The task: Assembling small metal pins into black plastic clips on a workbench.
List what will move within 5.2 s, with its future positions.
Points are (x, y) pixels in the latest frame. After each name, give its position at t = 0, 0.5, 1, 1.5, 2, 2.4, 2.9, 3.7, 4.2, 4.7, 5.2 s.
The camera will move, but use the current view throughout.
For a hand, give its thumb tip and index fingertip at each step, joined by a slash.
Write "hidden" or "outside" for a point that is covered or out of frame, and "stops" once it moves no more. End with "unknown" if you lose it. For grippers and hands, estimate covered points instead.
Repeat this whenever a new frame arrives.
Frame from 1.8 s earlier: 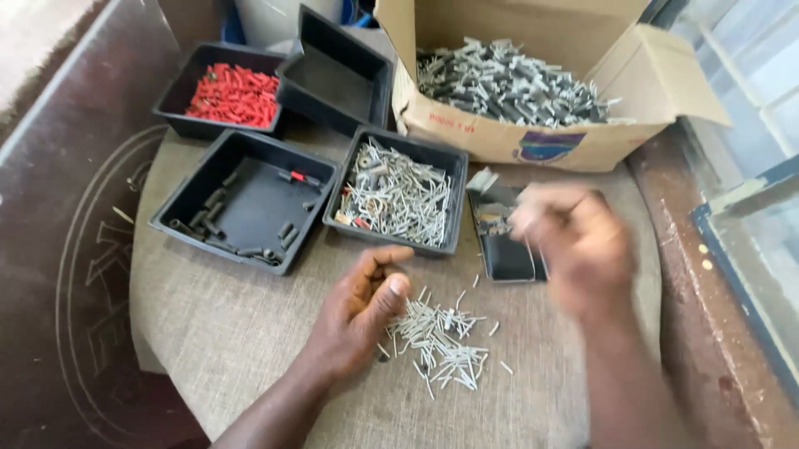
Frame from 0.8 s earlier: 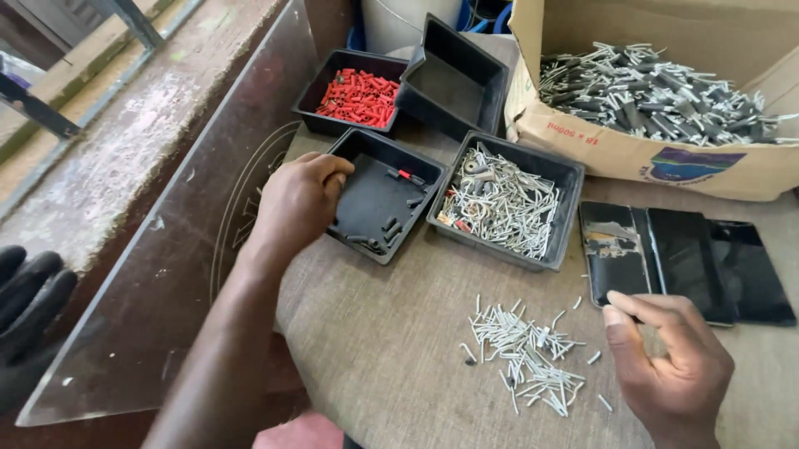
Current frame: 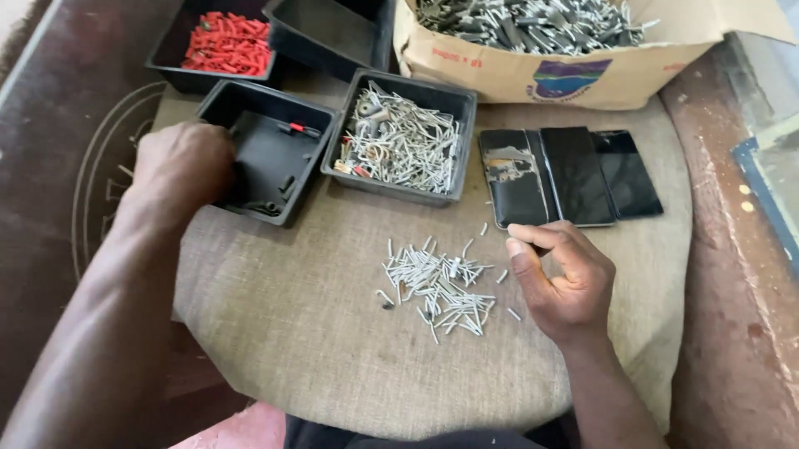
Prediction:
small metal pin: hidden hidden hidden hidden hidden hidden hidden hidden hidden (460, 296) (435, 293)
left hand: (220, 167)/(219, 165) (349, 221)/(353, 196) (407, 297)/(408, 283) (412, 297)/(411, 285) (413, 298)/(412, 286) (413, 298)/(411, 287) (409, 298)/(408, 288) (408, 298)/(409, 288) (407, 298)/(409, 289) (408, 299)/(414, 280) (407, 299)/(419, 277)
right hand: (514, 242)/(514, 227) (490, 306)/(483, 287) (483, 311)/(476, 293) (474, 310)/(467, 291) (465, 314)/(465, 307) (480, 301)/(462, 282) (474, 303)/(469, 293) (477, 321)/(481, 318) (475, 315)/(463, 303) (479, 303)/(472, 297) (457, 304)/(445, 288)

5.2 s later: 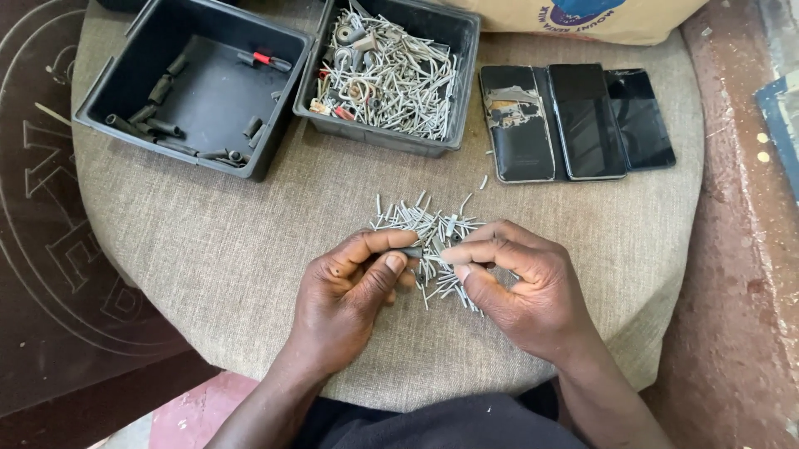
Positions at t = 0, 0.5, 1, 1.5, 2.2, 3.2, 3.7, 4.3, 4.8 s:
small metal pin: hidden hidden hidden hidden hidden (452, 247) (437, 247) (425, 240) (426, 243)
left hand: (401, 262)/(414, 238) (405, 269)/(413, 235) (406, 270)/(417, 240) (397, 264)/(407, 232) (389, 257)/(400, 228) (392, 254)/(403, 230) (398, 262)/(406, 234) (392, 256)/(400, 227) (393, 254)/(402, 228)
right hand: (458, 268)/(444, 250) (445, 278)/(441, 254) (452, 278)/(433, 249) (469, 253)/(457, 233) (451, 279)/(455, 275) (470, 250)/(490, 244) (451, 254)/(465, 246) (487, 303)/(484, 295) (475, 304)/(478, 289)

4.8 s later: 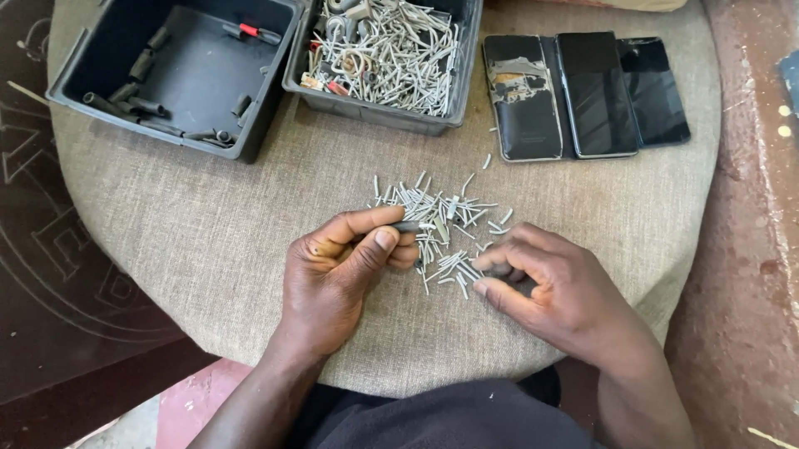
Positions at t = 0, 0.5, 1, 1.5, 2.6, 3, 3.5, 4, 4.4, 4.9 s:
black plastic clip: (406, 226) (405, 227) (403, 228) (412, 233) (416, 237) (416, 240) (416, 234) (424, 243) (427, 240) (413, 232)
small metal pin: hidden hidden (463, 279) (438, 237) (443, 243) (439, 244) (435, 238) (441, 246) (446, 243) (433, 234)
left hand: (391, 239)/(400, 210) (391, 239)/(399, 211) (390, 242)/(399, 214) (400, 248)/(407, 218) (402, 250)/(411, 222) (401, 253)/(413, 225) (404, 249)/(414, 224) (412, 256)/(424, 231) (411, 258)/(421, 228) (398, 246)/(407, 213)
right hand: (477, 288)/(480, 273) (473, 287)/(482, 288) (483, 275)/(482, 277) (452, 253)/(445, 231) (467, 256)/(438, 231) (457, 251)/(436, 235) (447, 245)/(429, 233) (456, 246)/(435, 237) (472, 252)/(447, 236) (471, 253)/(461, 225)

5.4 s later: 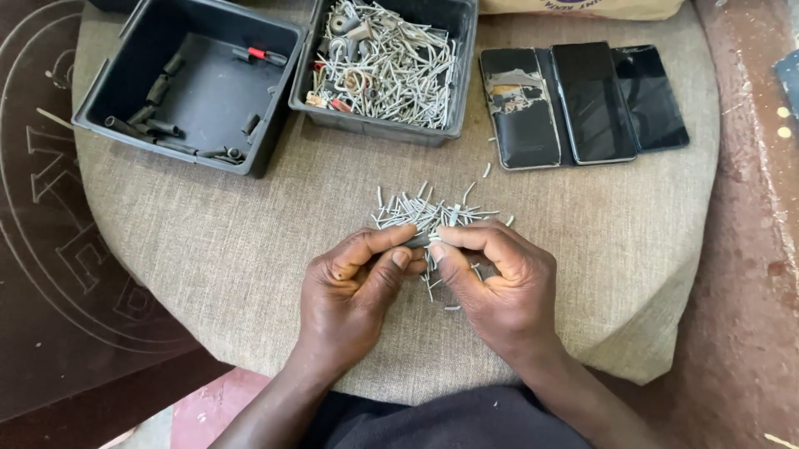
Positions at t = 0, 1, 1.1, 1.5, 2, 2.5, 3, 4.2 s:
black plastic clip: (417, 239) (456, 217) (533, 85) hidden hidden hidden hidden hidden
left hand: (405, 260)/(410, 230) (407, 261)/(406, 224) (399, 261)/(402, 223) (400, 257)/(411, 235) (166, 75)/(185, 51) (207, 86)/(221, 103) (222, 98)/(193, 113) (270, 110)/(291, 71)
right hand: (434, 249)/(439, 235) (479, 213)/(476, 203) (548, 106)/(546, 106) outside (519, 207)/(520, 191) (500, 222)/(498, 204) (497, 223)/(493, 206) (491, 220)/(487, 204)

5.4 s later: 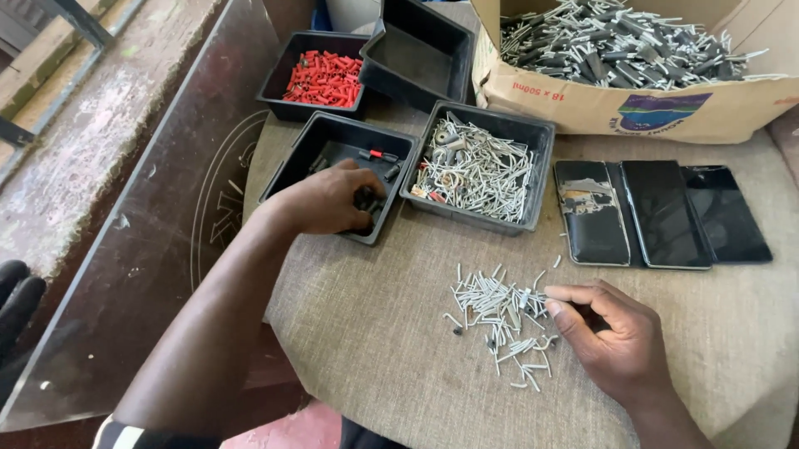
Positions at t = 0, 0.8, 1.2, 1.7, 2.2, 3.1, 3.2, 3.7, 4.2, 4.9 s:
handful of black plastic clips: (366, 198) (395, 229) (440, 288) (433, 274) stops
black plastic clip: hidden hidden hidden (404, 317) (413, 315) (458, 314) (464, 313) (481, 311) (482, 309) (486, 315)
small metal pin: hidden hidden hidden hidden hidden (551, 310) (557, 308) (555, 309) (544, 311) (504, 320)
left hand: (366, 224)/(379, 195) (396, 252)/(405, 231) (431, 294)/(449, 286) (371, 304)/(395, 271) (413, 323)/(416, 309) (463, 325)/(465, 307) (466, 325)/(467, 308) (480, 323)/(482, 306) (477, 324)/(484, 299) (480, 326)/(489, 303)
right hand: (553, 307)/(549, 294) (567, 301)/(566, 286) (566, 303)/(567, 288) (575, 302)/(578, 285) (592, 308)/(592, 295) (569, 315)/(569, 318) (580, 314)/(578, 317) (570, 317)/(561, 295) (558, 323)/(563, 324) (516, 332)/(506, 316)

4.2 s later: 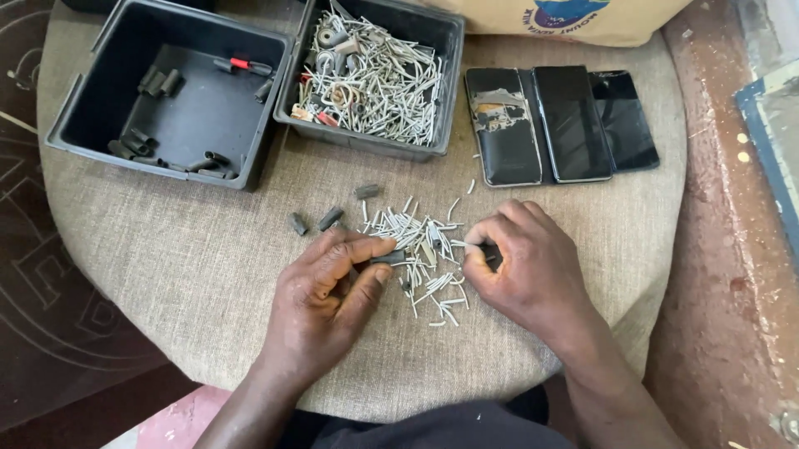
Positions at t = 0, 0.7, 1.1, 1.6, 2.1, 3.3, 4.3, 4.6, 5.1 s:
black plastic clip: (390, 257) (394, 263) (396, 267) (399, 266) (396, 267) (353, 238) (369, 246) (376, 250) (380, 250)
small metal pin: (459, 243) (416, 264) (413, 264) hidden hidden hidden hidden hidden hidden
left hand: (387, 273)/(392, 243) (389, 276)/(397, 248) (389, 278)/(398, 255) (391, 277)/(399, 249) (387, 278)/(396, 252) (342, 249)/(347, 224) (361, 259)/(366, 231) (367, 265)/(371, 236) (372, 271)/(371, 238)
right hand: (474, 254)/(478, 254) (430, 276)/(418, 259) (430, 274)/(410, 255) (414, 284)/(412, 265) (417, 286)/(420, 261) (428, 231)/(422, 230) (427, 257)/(416, 230) (414, 257)/(409, 238) (410, 252)/(394, 232)

